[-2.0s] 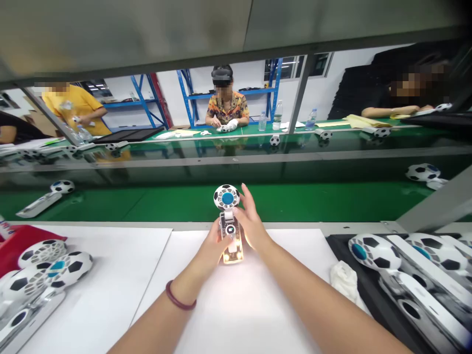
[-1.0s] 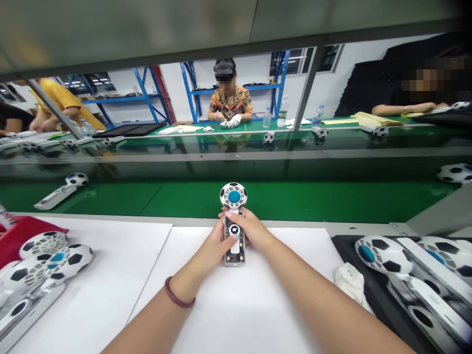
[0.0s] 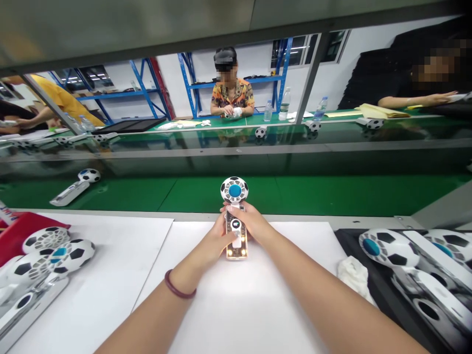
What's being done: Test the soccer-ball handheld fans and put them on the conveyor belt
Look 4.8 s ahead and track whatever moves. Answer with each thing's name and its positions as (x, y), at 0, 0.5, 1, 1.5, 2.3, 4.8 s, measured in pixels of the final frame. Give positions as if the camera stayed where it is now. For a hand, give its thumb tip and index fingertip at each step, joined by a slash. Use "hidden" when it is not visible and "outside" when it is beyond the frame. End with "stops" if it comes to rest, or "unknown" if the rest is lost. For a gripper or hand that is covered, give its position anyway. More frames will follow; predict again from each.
right hand: (226, 207)/(225, 204) (227, 207)/(225, 204) (227, 207)/(225, 205) (227, 207)/(225, 204) (229, 206)/(225, 204) (310, 118)/(322, 101)

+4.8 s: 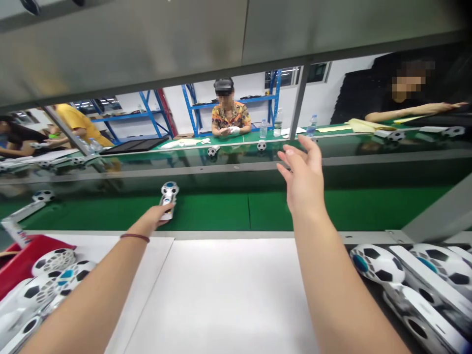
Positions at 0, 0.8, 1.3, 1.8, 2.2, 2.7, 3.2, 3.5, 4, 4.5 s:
soccer-ball handheld fan: hidden (233, 234) (224, 227) (222, 227) (225, 235) stops
right hand: (289, 150)/(299, 135) (226, 187)/(219, 180) (249, 182)/(246, 180) (222, 209)/(214, 214) (218, 222)/(213, 227) stops

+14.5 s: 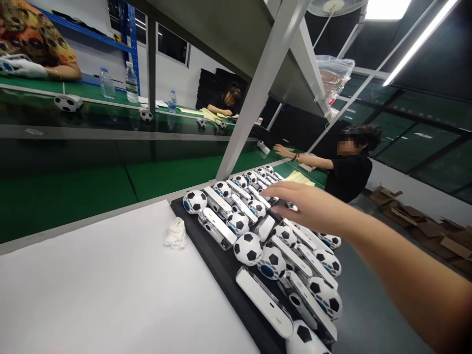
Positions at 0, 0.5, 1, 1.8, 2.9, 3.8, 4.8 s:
soccer-ball handheld fan: hidden outside (2, 255) outside outside outside outside
right hand: (274, 211)/(258, 200) outside/(2, 166) outside outside outside outside outside

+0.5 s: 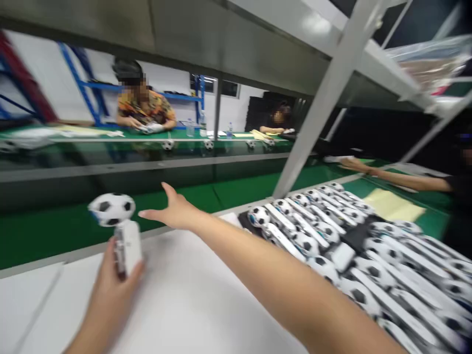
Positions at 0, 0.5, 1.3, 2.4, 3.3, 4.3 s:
soccer-ball handheld fan: (122, 234) (151, 235) (150, 251) (137, 254) (143, 258) (142, 261)
left hand: (138, 258)/(108, 237) (148, 270)/(126, 243) (138, 270)/(133, 239) (141, 259)/(132, 239) (144, 275)/(140, 244) (140, 278)/(138, 244)
right hand: (137, 218)/(162, 185) (123, 207)/(147, 195) (118, 229)/(124, 222) (115, 244)/(114, 248) (123, 245)/(122, 252) (117, 253)/(113, 255)

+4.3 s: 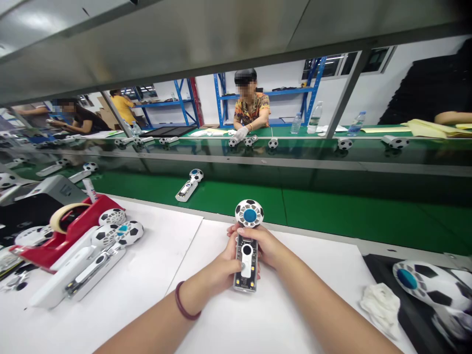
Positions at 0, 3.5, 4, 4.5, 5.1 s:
soccer-ball handheld fan: (248, 244) (402, 195) stops
soccer-ball handheld fan: (190, 185) hidden hidden (303, 235) (294, 231)

